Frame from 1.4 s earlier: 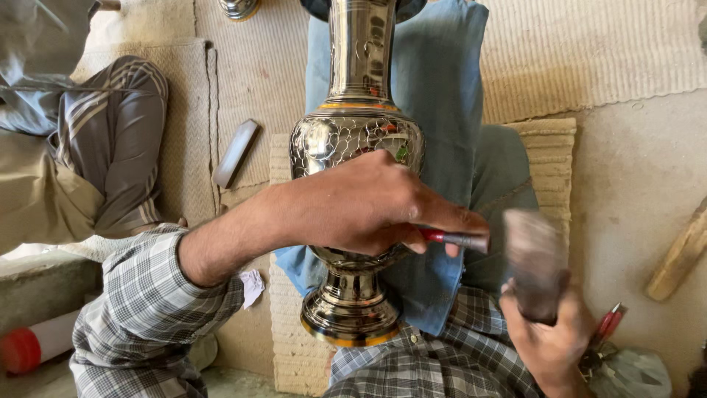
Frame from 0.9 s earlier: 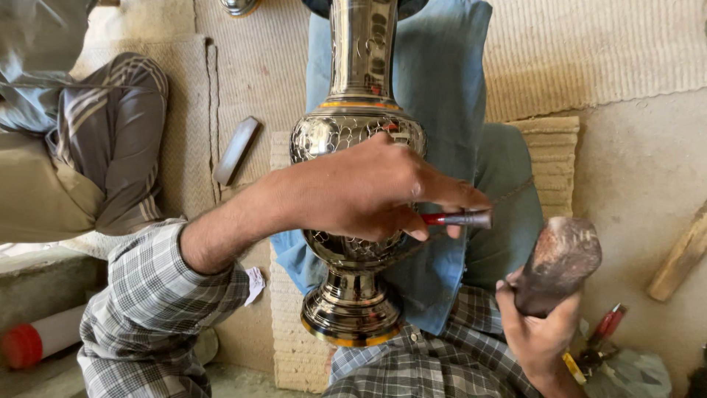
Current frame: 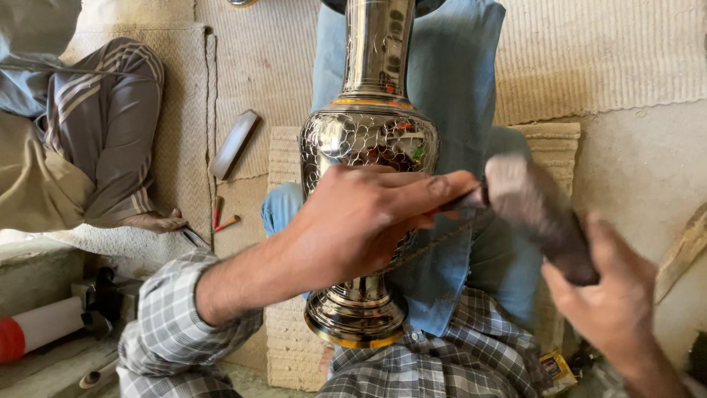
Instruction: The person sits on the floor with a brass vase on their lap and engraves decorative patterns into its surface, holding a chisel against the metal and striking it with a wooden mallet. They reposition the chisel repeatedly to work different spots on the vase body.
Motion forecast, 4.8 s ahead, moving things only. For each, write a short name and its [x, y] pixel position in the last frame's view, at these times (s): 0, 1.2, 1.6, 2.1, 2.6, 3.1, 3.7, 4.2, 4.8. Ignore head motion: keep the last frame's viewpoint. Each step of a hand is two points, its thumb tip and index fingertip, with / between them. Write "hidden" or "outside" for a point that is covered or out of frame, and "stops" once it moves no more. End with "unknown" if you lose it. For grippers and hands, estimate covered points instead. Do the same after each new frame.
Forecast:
metal chisel with red band: [462, 200] [387, 190] [389, 191] [392, 193] [395, 195] [310, 174] [463, 185] [478, 232] [474, 223]
dark wooden mallet: [541, 218] [607, 96] [489, 173] [483, 177] [519, 157] [554, 167] [635, 256] [672, 342] [601, 244]
left hand: [423, 220]/[471, 177] [386, 208]/[389, 170] [378, 219]/[345, 204] [381, 213]/[345, 201] [400, 205]/[401, 172] [344, 186]/[315, 161] [447, 208]/[496, 161] [445, 241]/[521, 228] [446, 230]/[511, 219]
right hand: [552, 263]/[590, 221] [611, 185]/[607, 144] [649, 214]/[577, 178] [661, 206]/[565, 155] [644, 196]/[577, 120] [611, 228]/[640, 152] [545, 278]/[576, 273] [591, 298]/outside [580, 278]/[653, 248]

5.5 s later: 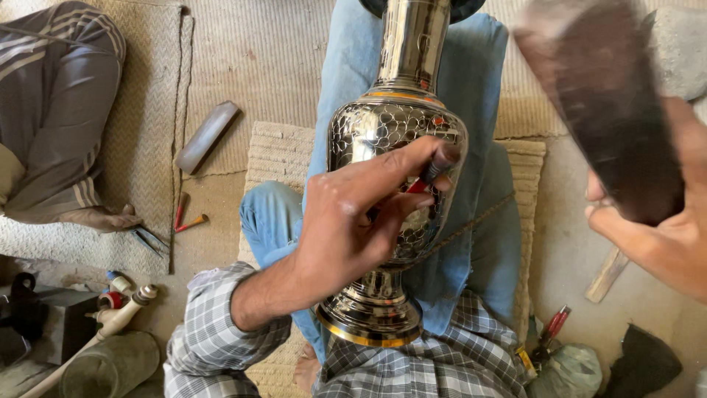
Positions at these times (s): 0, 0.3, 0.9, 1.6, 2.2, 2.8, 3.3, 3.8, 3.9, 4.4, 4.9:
metal chisel with red band: [432, 170] [408, 172] [376, 196] [466, 198] [481, 237] [478, 229] [404, 187] [372, 197] [377, 211] [434, 187] [468, 216]
dark wooden mallet: [608, 111] [527, 137] [491, 153] [666, 240] [587, 265] [639, 241] [549, 150] [469, 121] [470, 167] [673, 116] [642, 207]
left hand: [407, 195]/[434, 143] [405, 196]/[412, 146] [390, 200]/[362, 163] [430, 210]/[488, 170] [450, 248]/[519, 231] [440, 230]/[500, 211] [394, 208]/[402, 155] [389, 212]/[374, 181] [392, 209]/[373, 186] [429, 210]/[440, 166] [435, 227]/[488, 201]
right hand: [591, 205]/[606, 136] [614, 181]/[579, 91] [623, 154]/[510, 103] [600, 255]/[629, 240] [530, 276]/[571, 271] [566, 259]/[602, 254] [615, 214]/[623, 124] [601, 167]/[523, 91] [615, 185]/[509, 108] [636, 200]/[636, 142] [574, 256]/[600, 234]

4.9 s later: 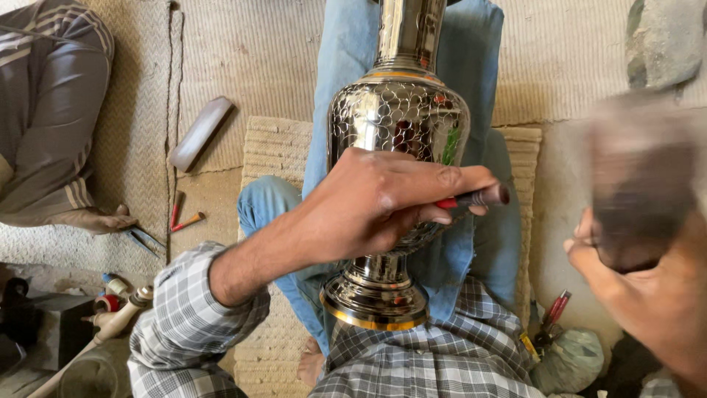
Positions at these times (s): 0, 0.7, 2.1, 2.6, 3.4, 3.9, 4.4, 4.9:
metal chisel with red band: [471, 198] [457, 211] [386, 197] [435, 189] [472, 213] [478, 246] [462, 203] [385, 195]
dark wooden mallet: [641, 186] [550, 204] [506, 148] [612, 125] [679, 240] [551, 255] [650, 161] [549, 110]
left hand: [437, 212]/[491, 181] [421, 206]/[472, 193] [394, 202]/[374, 175] [419, 202]/[445, 165] [450, 221]/[496, 195] [452, 248]/[509, 248] [428, 204]/[471, 181] [392, 200]/[399, 181]
right hand: [574, 239]/[600, 215] [588, 239]/[604, 199] [643, 185]/[566, 123] [604, 198]/[609, 183] [595, 242]/[620, 242] [541, 258]/[568, 251] [580, 222]/[605, 188] [618, 173]/[606, 66]

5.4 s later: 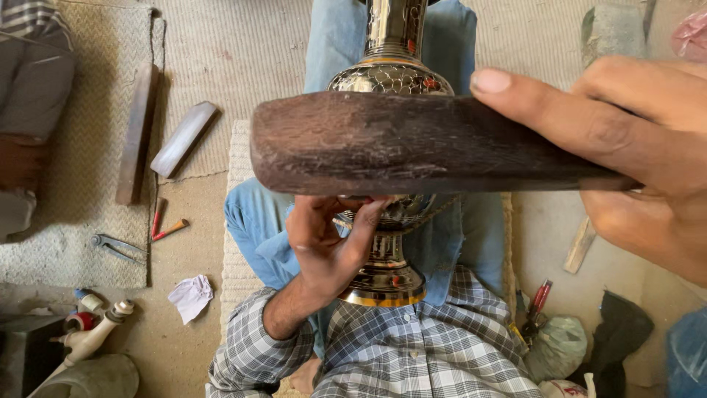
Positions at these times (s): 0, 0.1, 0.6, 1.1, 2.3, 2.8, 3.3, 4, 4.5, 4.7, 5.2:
metal chisel with red band: [387, 186] [389, 186] [398, 188] [456, 189] [464, 226] [404, 191] hidden hidden [424, 203] [433, 210] [451, 222]
dark wooden mallet: [436, 146] [454, 171] [502, 156] [590, 172] [588, 250] [499, 154] [444, 148] [455, 198] [582, 139] [604, 163] [605, 221]
left hand: [374, 205]/[353, 183] [374, 207]/[346, 182] [400, 193]/[406, 165] [426, 202]/[467, 171] [410, 208]/[476, 210] [385, 202]/[399, 182] [359, 216]/[353, 204] [367, 215]/[338, 186] [403, 213]/[429, 182] [407, 224]/[436, 198] [391, 223]/[455, 206]
right hand: [592, 157]/[497, 102] [605, 167]/[486, 122] [603, 187]/[554, 115] [565, 213]/[591, 176] [538, 235]/[551, 236] [579, 193]/[559, 119] [571, 194]/[509, 117] [591, 219]/[497, 154] [572, 208]/[598, 150] [561, 207]/[577, 186] [558, 235]/[574, 219]

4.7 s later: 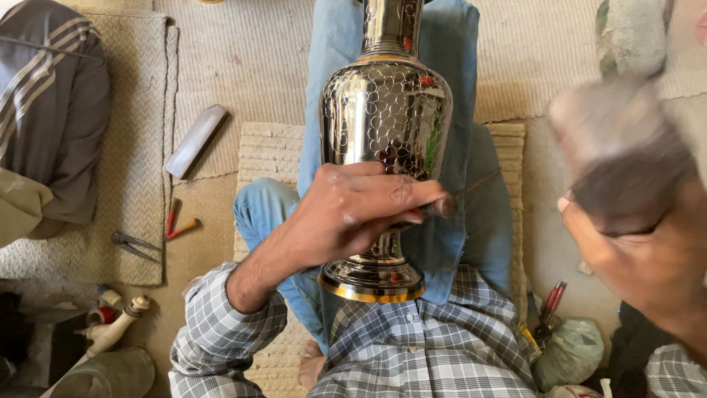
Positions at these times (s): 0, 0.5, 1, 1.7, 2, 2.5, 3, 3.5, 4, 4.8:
metal chisel with red band: [435, 208] [454, 219] [460, 245] [375, 180] [379, 182] [369, 186] [360, 190] [405, 191] [460, 219] [384, 178]
dark wooden mallet: [616, 158] [618, 219] [535, 255] [569, 206] [532, 138] [468, 159] [497, 158] [515, 181] [588, 233] [530, 209]
left hand: [410, 222]/[438, 196] [395, 221]/[456, 203] [398, 225]/[472, 230] [387, 195]/[378, 157] [387, 188]/[382, 155] [378, 199]/[370, 186] [381, 198]/[355, 178] [400, 200]/[418, 179] [435, 232]/[481, 210] [392, 194]/[398, 162]
right hand: [572, 205]/[588, 182] [569, 233]/[586, 217] [560, 246]/[583, 235] [438, 250]/[472, 200] [505, 227]/[549, 164] [584, 201]/[526, 140] [601, 199]/[542, 131] [589, 225]/[585, 155] [513, 260]/[563, 244] [503, 243]/[566, 211]

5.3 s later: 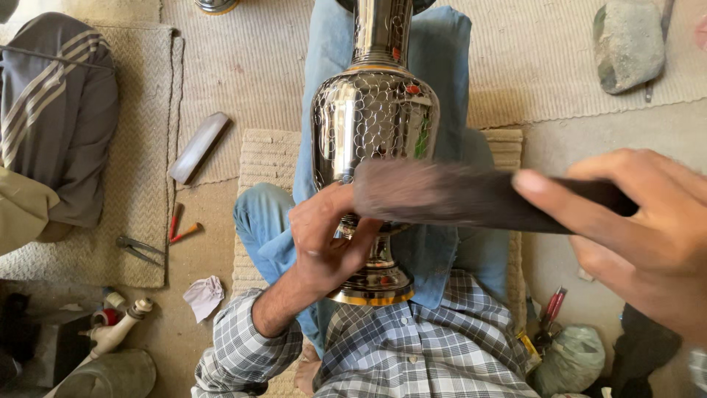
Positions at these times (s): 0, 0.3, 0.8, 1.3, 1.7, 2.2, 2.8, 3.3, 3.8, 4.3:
metal chisel with red band: [385, 197] [390, 205] [431, 214] [458, 247] [454, 252] [419, 200] [406, 204] [416, 207] [426, 209] [408, 225]
dark wooden mallet: [486, 199] [499, 190] [552, 215] [565, 277] [592, 293] [541, 217] [529, 180] [491, 213] [671, 193] [513, 224]
left hand: [380, 208]/[372, 184] [393, 210]/[405, 188] [396, 216]/[432, 203] [405, 234]/[472, 234] [420, 251]/[481, 248] [402, 215]/[428, 180] [381, 208]/[408, 184] [376, 221]/[373, 195] [406, 224]/[428, 194] [406, 226]/[430, 202]
right hand: [585, 226]/[526, 177] [593, 239]/[570, 171] [573, 251]/[617, 192] [517, 258]/[528, 266] [510, 254]/[535, 254] [533, 241]/[586, 215] [566, 230]/[562, 184] [598, 235]/[516, 182] [590, 237]/[598, 203] [587, 244]/[557, 200]

